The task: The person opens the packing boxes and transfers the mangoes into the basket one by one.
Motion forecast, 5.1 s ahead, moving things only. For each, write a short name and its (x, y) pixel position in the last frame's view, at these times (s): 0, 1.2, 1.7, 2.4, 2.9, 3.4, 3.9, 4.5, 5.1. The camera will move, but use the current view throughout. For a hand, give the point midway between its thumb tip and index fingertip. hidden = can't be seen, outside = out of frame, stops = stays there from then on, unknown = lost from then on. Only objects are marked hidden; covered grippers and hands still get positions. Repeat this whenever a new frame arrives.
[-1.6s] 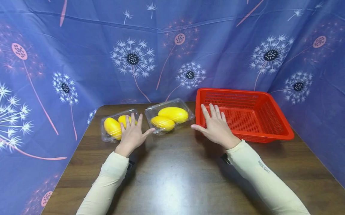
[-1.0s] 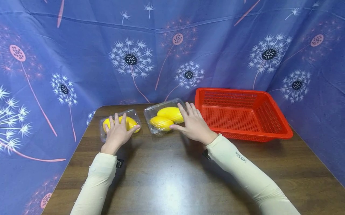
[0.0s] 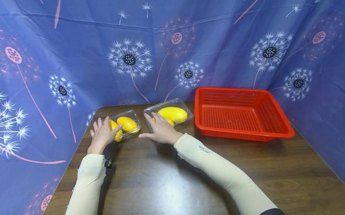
clear plastic box with two mangoes: (122, 125) (119, 126) (120, 126) (118, 127) (119, 128) (118, 126) (119, 123) (124, 122) (134, 124)
left hand: (116, 121) (105, 123) (105, 122) (104, 123) (105, 124) (102, 121) (101, 118) (107, 116) (117, 118)
right hand: (144, 125) (125, 131) (129, 127) (130, 127) (131, 128) (129, 126) (130, 123) (138, 123) (148, 127)

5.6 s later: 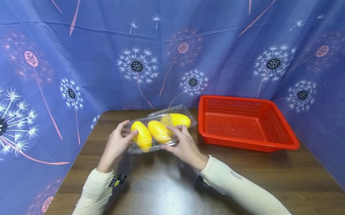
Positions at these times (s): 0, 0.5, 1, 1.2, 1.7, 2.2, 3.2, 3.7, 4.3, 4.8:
clear plastic box with two mangoes: (151, 133) (162, 140) (167, 147) (169, 149) (172, 155) stops
left hand: (135, 127) (146, 133) (152, 139) (155, 142) (159, 146) (159, 149) (157, 150) (156, 156) (154, 170) (152, 171)
right hand: (166, 138) (178, 146) (188, 148) (190, 150) (195, 154) (197, 155) (197, 156) (198, 160) (196, 168) (197, 173)

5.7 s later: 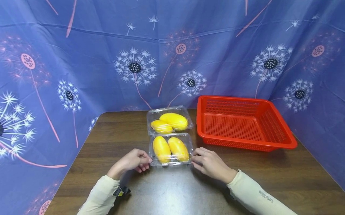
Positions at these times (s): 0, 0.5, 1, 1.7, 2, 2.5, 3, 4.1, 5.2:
left hand: (153, 163) (157, 165) (166, 165) (178, 163) (183, 162) (184, 162) (184, 162) (179, 162) (170, 161)
right hand: (195, 164) (194, 161) (196, 160) (193, 161) (192, 161) (192, 161) (193, 157) stops

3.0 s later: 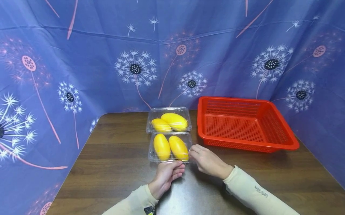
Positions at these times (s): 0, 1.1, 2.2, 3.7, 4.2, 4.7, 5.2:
left hand: (185, 163) (180, 163) (170, 163) stops
right hand: (194, 158) (193, 159) (194, 159) (179, 157) (176, 156) (175, 155) (176, 153)

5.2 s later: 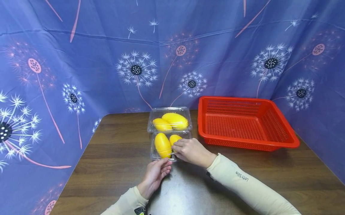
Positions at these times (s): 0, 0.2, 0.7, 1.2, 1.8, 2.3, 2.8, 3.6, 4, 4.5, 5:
left hand: (171, 160) (171, 160) (172, 160) (173, 161) (171, 161) (166, 161) (160, 156) (158, 147) stops
right hand: (176, 152) (176, 151) (177, 149) (179, 144) (180, 146) (180, 147) (181, 147) (181, 144) (182, 142) (183, 135) (183, 125)

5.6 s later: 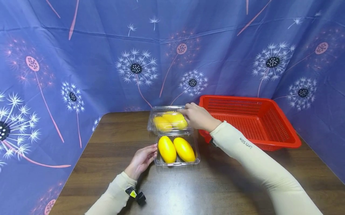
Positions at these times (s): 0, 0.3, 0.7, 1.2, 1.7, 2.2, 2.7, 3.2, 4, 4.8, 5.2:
right hand: (184, 114) (184, 112) (184, 110) (188, 110) (195, 113) (199, 120) (199, 129) (199, 142) (200, 153) (199, 152) (193, 150)

